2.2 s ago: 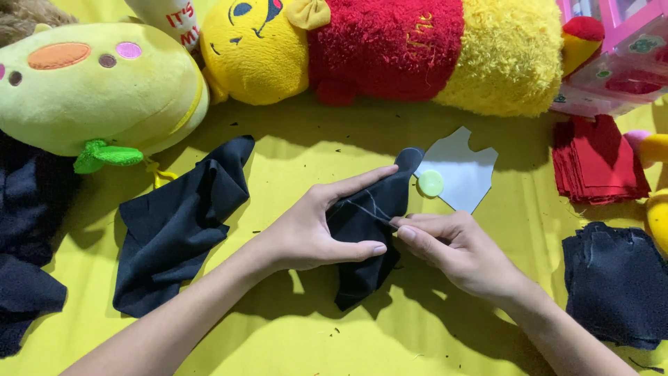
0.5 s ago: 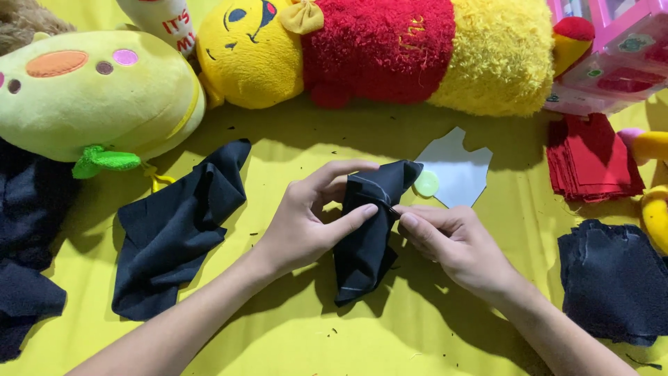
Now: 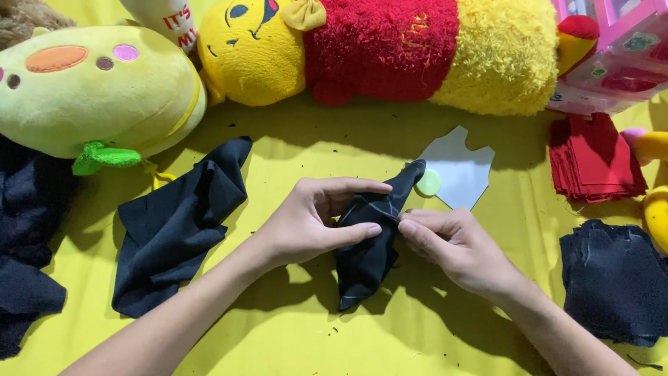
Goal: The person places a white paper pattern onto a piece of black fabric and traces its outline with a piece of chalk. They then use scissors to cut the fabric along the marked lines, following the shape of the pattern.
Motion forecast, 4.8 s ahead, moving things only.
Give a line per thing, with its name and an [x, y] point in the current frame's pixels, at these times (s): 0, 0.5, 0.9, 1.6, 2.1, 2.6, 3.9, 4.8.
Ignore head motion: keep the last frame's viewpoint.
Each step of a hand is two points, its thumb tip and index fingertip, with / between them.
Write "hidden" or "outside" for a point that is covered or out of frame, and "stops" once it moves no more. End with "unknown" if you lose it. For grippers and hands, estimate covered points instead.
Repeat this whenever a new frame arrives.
left hand: [376, 229]/[386, 186] [378, 233]/[387, 182] [381, 239]/[390, 185] [382, 242]/[393, 184] [381, 243]/[392, 183] [384, 248]/[395, 183] [383, 254]/[399, 185] [374, 240]/[381, 170]
right hand: [405, 223]/[389, 247] [409, 225]/[385, 232] [404, 225]/[388, 246] [403, 226]/[404, 258] [402, 225]/[409, 261] [400, 227]/[406, 261] [399, 229]/[416, 266] [407, 221]/[410, 257]

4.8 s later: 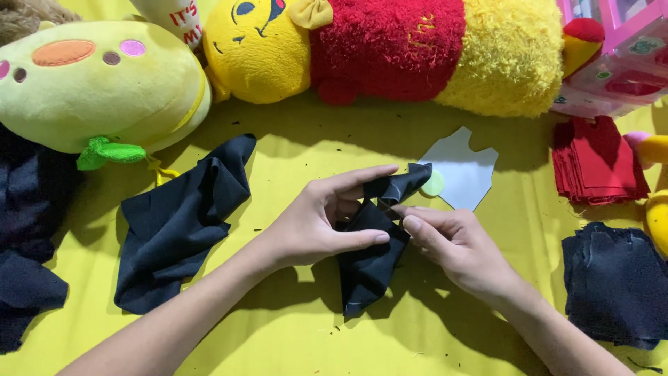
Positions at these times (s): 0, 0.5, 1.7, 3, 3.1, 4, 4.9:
black fabric piece with chalk outline: [374, 232] [375, 232] [388, 198] [381, 179] [374, 177] [355, 169] [349, 170]
red-handled thread snips: [396, 213] [426, 220] [482, 190] [443, 207] [438, 209] [442, 211] [422, 218]
left hand: [379, 239]/[386, 168] [382, 238]/[389, 150] [371, 194]/[370, 157] [359, 181]/[303, 92] [360, 182]/[295, 96] [352, 173]/[304, 92] [362, 175]/[345, 123]
right hand: [411, 220]/[414, 256] [403, 225]/[397, 223] [466, 181]/[455, 186] [430, 208]/[416, 220] [424, 213]/[402, 205] [424, 215]/[403, 169] [407, 228]/[380, 192]

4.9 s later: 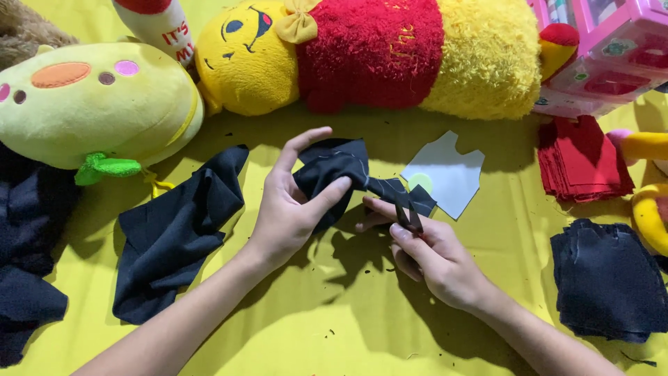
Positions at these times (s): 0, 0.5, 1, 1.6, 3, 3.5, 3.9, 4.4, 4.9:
black fabric piece with chalk outline: [336, 175] [334, 173] [344, 182] [347, 186] [343, 186] stops
red-handled thread snips: [408, 219] [403, 220] [391, 222] [393, 221] [380, 211] stops
left hand: [348, 180]/[331, 131] [340, 176]/[350, 163] [366, 200]/[360, 163] [368, 204]/[361, 167] [368, 206]/[356, 161] stops
right hand: [393, 229]/[368, 196] [393, 229]/[364, 210] [385, 235]/[357, 229] [385, 234]/[353, 221] [390, 227]/[395, 259] [391, 225]/[399, 256] [390, 225]/[394, 257] stops

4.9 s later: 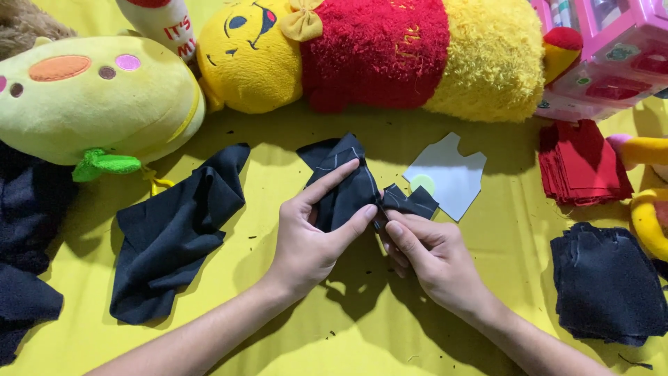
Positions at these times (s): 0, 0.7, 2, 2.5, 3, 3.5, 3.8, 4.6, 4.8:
red-handled thread snips: [382, 211] [384, 212] [385, 207] [387, 209] [388, 208] [387, 210] [383, 212] [384, 214] [404, 215]
left hand: [372, 210]/[359, 163] [376, 213]/[360, 162] [380, 215]/[365, 163] [383, 217]/[368, 165] [383, 219]/[371, 166] [370, 202]/[365, 170] [373, 206]/[362, 170] [375, 208]/[368, 174] [366, 203]/[371, 173]
right hand: [391, 227]/[395, 259] [393, 227]/[394, 260] [394, 225]/[388, 255] [394, 222]/[399, 258] [395, 220]/[404, 260] [394, 221]/[395, 258] [394, 225]/[393, 257] [396, 230]/[384, 252] [411, 217]/[378, 204]

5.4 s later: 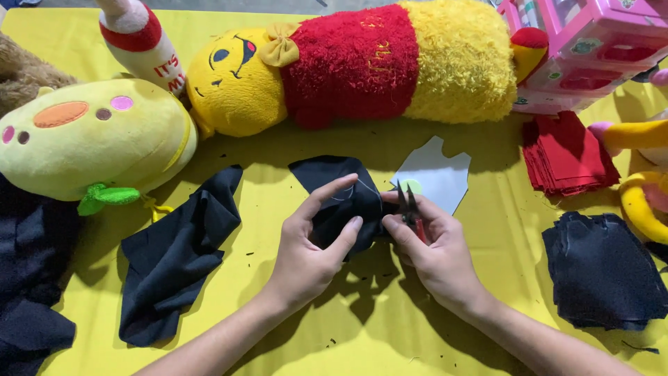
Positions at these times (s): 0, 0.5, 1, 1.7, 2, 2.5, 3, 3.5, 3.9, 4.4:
black fabric piece with chalk outline: [344, 204] [344, 200] [344, 201] [332, 202] [330, 201] [334, 207] stops
red-handled thread snips: [411, 214] [401, 223] [404, 222] [397, 211] [379, 219] [378, 220] [373, 216] stops
left hand: [359, 220]/[357, 178] [369, 235]/[365, 198] [373, 235]/[378, 215] [355, 207]/[349, 186] [351, 204]/[341, 179] [361, 215]/[350, 187] [360, 219]/[356, 198] stops
right hand: [387, 222]/[381, 197] [381, 227]/[378, 223] [381, 228]/[378, 224] [387, 222]/[374, 207] [384, 228]/[365, 233] [390, 228]/[374, 255] [385, 232]/[376, 255] [382, 230]/[376, 255] [380, 231]/[384, 263] [381, 230]/[382, 258]

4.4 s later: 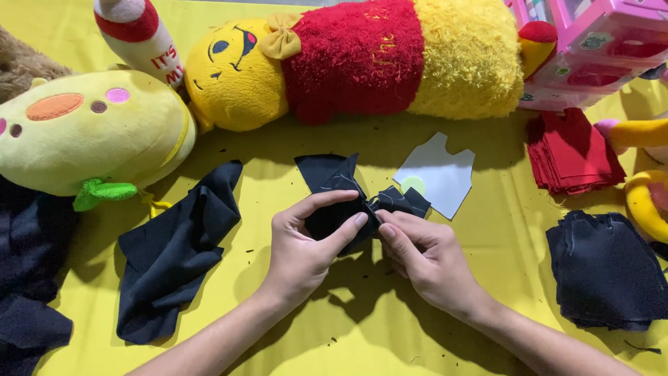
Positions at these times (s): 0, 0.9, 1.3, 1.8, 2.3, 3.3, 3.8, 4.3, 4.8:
left hand: [364, 218]/[358, 196] [367, 220]/[360, 195] [367, 222]/[362, 196] [369, 223]/[361, 195] [369, 223]/[364, 195] [373, 227]/[366, 193] [376, 229]/[360, 180] stops
right hand: [384, 227]/[384, 256] [385, 227]/[386, 257] [386, 228]/[386, 256] [386, 227]/[387, 256] [386, 227]/[380, 250] [389, 224]/[392, 254] [388, 223]/[399, 256] stops

